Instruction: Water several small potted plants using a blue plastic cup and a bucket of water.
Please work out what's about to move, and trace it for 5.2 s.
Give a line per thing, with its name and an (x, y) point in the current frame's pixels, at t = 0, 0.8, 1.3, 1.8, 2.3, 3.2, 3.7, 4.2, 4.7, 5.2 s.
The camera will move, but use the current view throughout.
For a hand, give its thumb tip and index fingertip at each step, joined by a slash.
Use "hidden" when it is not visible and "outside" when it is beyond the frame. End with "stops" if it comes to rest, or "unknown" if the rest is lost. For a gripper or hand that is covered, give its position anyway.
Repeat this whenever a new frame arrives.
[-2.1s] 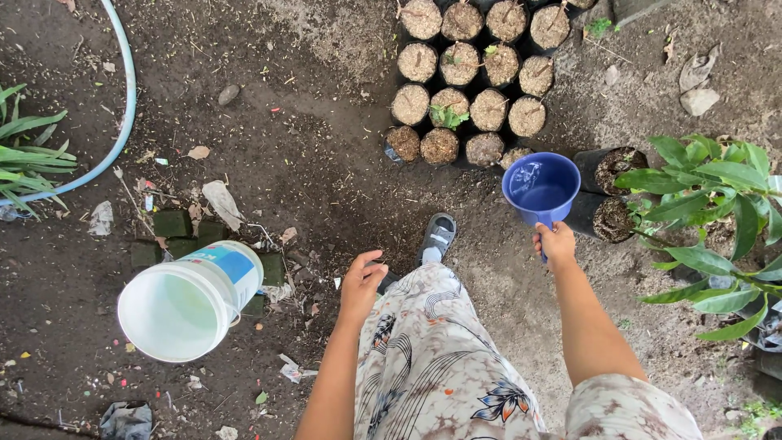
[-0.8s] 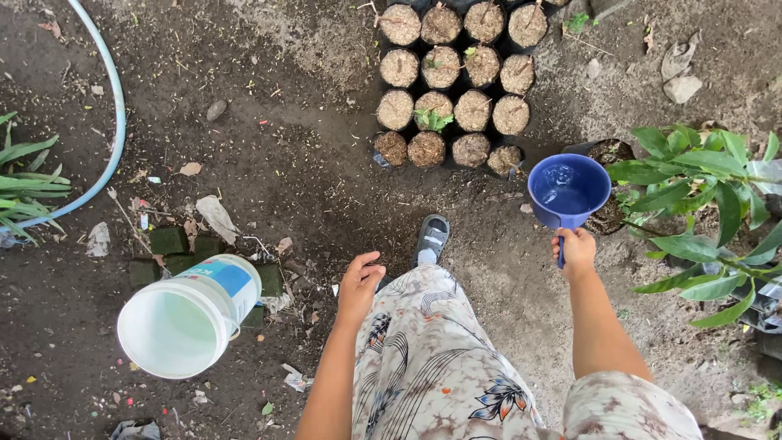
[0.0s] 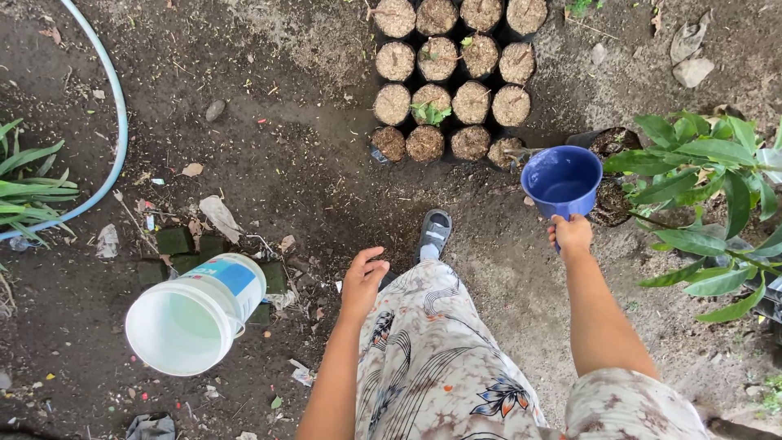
blue plastic cup with handle: (562, 182) (561, 195) (572, 184) (562, 176) (568, 178) (558, 179) (574, 170) (575, 169) (570, 177) (580, 179)
right hand: (553, 215)/(556, 218) (554, 229)/(557, 231) (563, 217)/(565, 221) (553, 212)/(556, 215) (558, 213)/(561, 215) (549, 215)/(554, 217) (562, 205)/(569, 208) (563, 205)/(571, 208) (560, 212)/(567, 215) (570, 215)/(577, 216)

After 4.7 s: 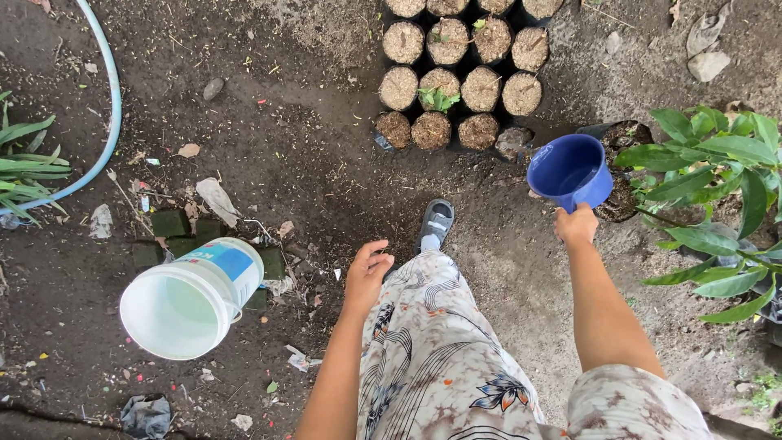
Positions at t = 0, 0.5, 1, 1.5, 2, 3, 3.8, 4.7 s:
blue plastic cup with handle: (569, 172) (579, 175) (584, 159) (592, 167) (589, 159) (589, 157) (490, 187) (208, 327)
left hand: (391, 258)/(386, 243) (391, 260)/(385, 244) (393, 260)/(388, 244) (392, 259)/(387, 244) (390, 261)/(383, 244) (385, 261)/(380, 246) (345, 323)/(335, 304) (254, 412)/(250, 402)
right hand: (558, 208)/(565, 210) (568, 211)/(575, 212) (570, 197)/(587, 199) (577, 204)/(591, 206) (572, 197)/(593, 196) (570, 197)/(584, 200) (503, 239)/(507, 240) (249, 335)/(252, 327)

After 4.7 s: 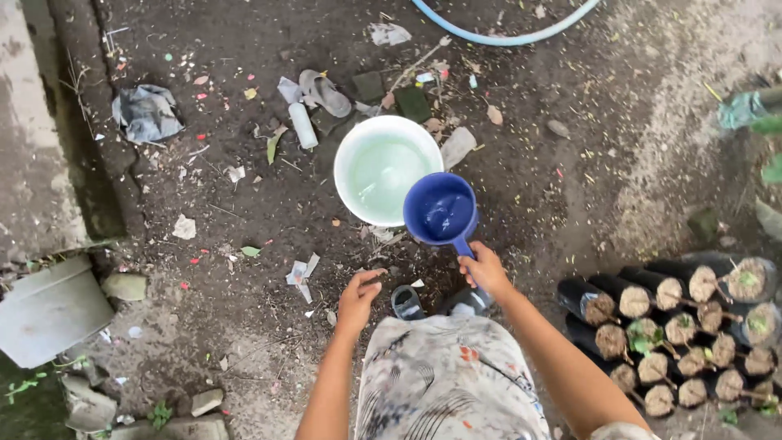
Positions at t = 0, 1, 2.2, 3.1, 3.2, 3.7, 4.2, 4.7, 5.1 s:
blue plastic cup with handle: (441, 209) (376, 171) (587, 285) (663, 359) (664, 354) (650, 352) (639, 357) stops
left hand: (379, 286)/(375, 274) (351, 269)/(345, 260) (392, 292)/(392, 275) (566, 285)/(568, 267) (572, 285)/(574, 268) (582, 288)/(585, 270) (575, 287)/(578, 270) (564, 281)/(569, 265) (565, 281)/(570, 265)
right hand: (461, 259)/(462, 256) (388, 190)/(395, 184) (569, 343)/(564, 340) (628, 388)/(622, 388) (630, 383)/(623, 383) (620, 375)/(615, 377) stops

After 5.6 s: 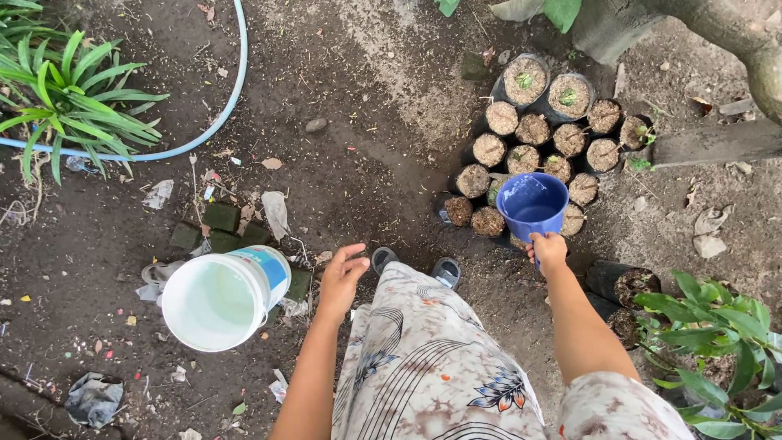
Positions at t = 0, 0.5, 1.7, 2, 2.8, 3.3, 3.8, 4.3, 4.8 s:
blue plastic cup with handle: (532, 207) (531, 202) (512, 207) (512, 207) (531, 210) (532, 200) (530, 204) (545, 212) (555, 219)
right hand: (531, 234)/(531, 238) (528, 230)/(528, 234) (511, 235)/(513, 239) (511, 235)/(512, 239) (528, 236)/(530, 243) (529, 228)/(531, 233) (529, 232)/(530, 237) (542, 240)/(541, 245) (548, 246)/(549, 251)

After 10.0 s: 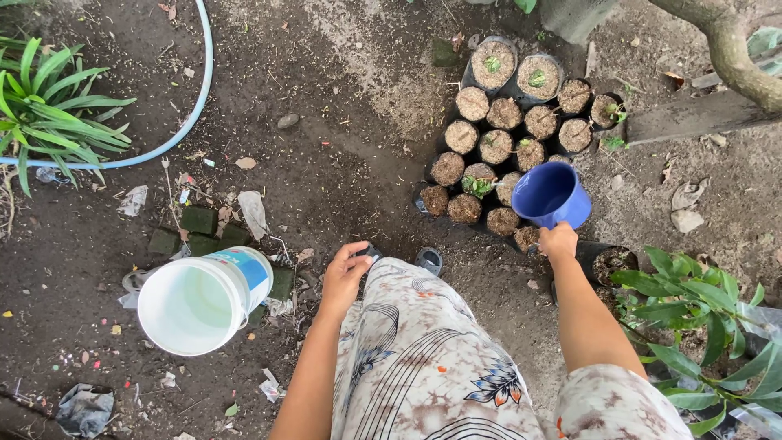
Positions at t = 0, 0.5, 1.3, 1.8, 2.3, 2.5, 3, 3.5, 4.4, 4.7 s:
blue plastic cup with handle: (550, 196) (541, 198) (549, 186) (554, 186) (549, 183) (547, 183) (544, 209) (453, 223) (220, 296) (228, 284)
left hand: (370, 261)/(367, 245) (371, 261)/(367, 243) (369, 261)/(364, 245) (368, 259)/(363, 243) (366, 258)/(363, 242) (364, 259)/(360, 243) (344, 291)/(339, 272) (308, 329)/(302, 312) outside/(219, 432) (194, 410)/(195, 402)
right hand: (543, 228)/(549, 233) (537, 232)/(543, 233) (540, 220)/(554, 218) (543, 221)/(558, 217) (538, 218)/(553, 216) (538, 216)/(543, 218) (545, 240)/(542, 243) (470, 257)/(473, 261) (251, 301)/(258, 299) (244, 287)/(255, 281)

